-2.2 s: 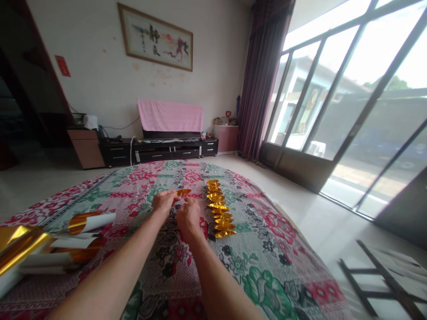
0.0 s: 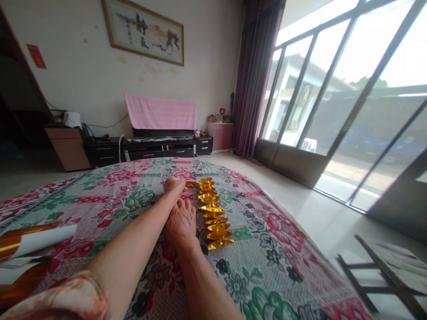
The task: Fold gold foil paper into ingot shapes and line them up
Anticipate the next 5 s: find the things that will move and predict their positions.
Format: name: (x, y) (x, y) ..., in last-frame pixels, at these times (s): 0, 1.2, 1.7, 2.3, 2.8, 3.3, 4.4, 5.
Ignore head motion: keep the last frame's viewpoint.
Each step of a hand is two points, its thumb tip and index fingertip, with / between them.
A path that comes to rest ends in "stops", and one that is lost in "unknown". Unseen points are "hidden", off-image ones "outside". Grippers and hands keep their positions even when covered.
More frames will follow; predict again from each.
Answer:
folded gold foil ingot: (191, 184) (181, 186) (182, 188) (156, 203) (172, 228) (174, 236) (198, 244) (197, 245)
left hand: (185, 184)/(185, 183) (175, 189)/(176, 185) (174, 190)/(176, 186) (146, 209)/(147, 203) (164, 226)/(170, 221) (167, 232)/(171, 230) (182, 240)/(185, 243) (181, 240)/(186, 241)
right hand: (169, 211)/(170, 202) (170, 212)/(170, 206) (169, 212)/(170, 205) (171, 219)/(170, 215) (184, 226)/(180, 216) (187, 233)/(177, 229) (222, 255)/(208, 249) (220, 255)/(207, 249)

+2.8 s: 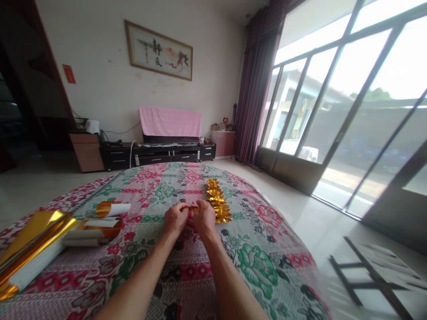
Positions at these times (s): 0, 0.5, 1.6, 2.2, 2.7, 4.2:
folded gold foil ingot: (191, 210) (194, 214) (209, 219) stops
white-backed gold foil sheet: (113, 210) (113, 210) (113, 210) (113, 210) (113, 210) (150, 198)
left hand: (186, 208)/(189, 206) (189, 211)/(191, 211) (199, 216)/(201, 219) (198, 216)/(201, 218) (198, 217)/(200, 217) (144, 201)/(145, 192)
right hand: (200, 207)/(196, 202) (203, 211)/(196, 209) (226, 223)/(216, 220) (224, 222)/(216, 220) (220, 222)/(211, 220) (166, 217)/(162, 209)

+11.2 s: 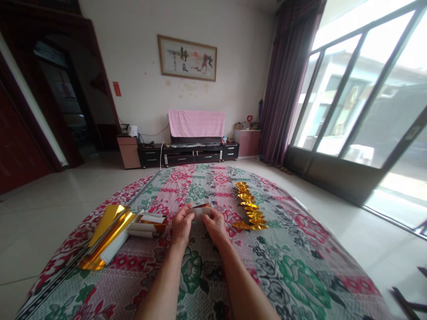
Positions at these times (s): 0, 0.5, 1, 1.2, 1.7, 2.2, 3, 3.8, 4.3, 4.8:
left hand: (195, 212)/(193, 203) (196, 210)/(193, 201) (195, 210)/(191, 202) (195, 210)/(191, 202) (194, 210)/(189, 202) (195, 211)/(191, 203) (198, 212)/(189, 201) (197, 213)/(198, 212) stops
right hand: (203, 215)/(200, 213) (204, 215)/(201, 213) (204, 214)/(201, 212) (203, 214)/(200, 212) (204, 215)/(201, 212) (205, 216)/(202, 213) (206, 215)/(211, 203) (207, 217)/(205, 212) stops

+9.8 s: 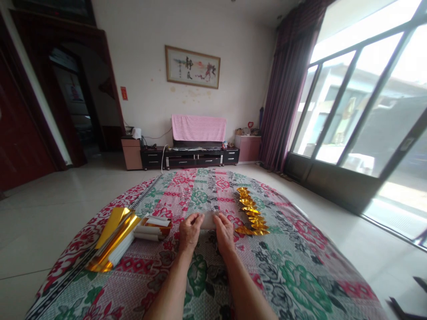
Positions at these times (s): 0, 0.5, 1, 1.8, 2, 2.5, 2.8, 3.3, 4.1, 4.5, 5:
white-backed gold foil sheet: (208, 220) (206, 224) (205, 229) stops
left hand: (203, 215)/(203, 216) (198, 220)/(199, 221) (198, 224)/(199, 226) (199, 224)/(200, 224) (199, 223)/(200, 226) (198, 223)/(200, 226) (199, 223)/(200, 226) (203, 230)/(200, 226) (191, 235)/(201, 226) (202, 231)/(201, 226) (192, 235)/(198, 221)
right hand: (215, 216)/(210, 218) (211, 220)/(208, 218) (213, 225)/(210, 226) (213, 226)/(213, 219) (213, 225)/(212, 222) (213, 225)/(210, 227) (213, 225)/(210, 227) (211, 231)/(211, 227) (215, 233)/(209, 226) (210, 231)/(210, 226) (218, 234)/(212, 221)

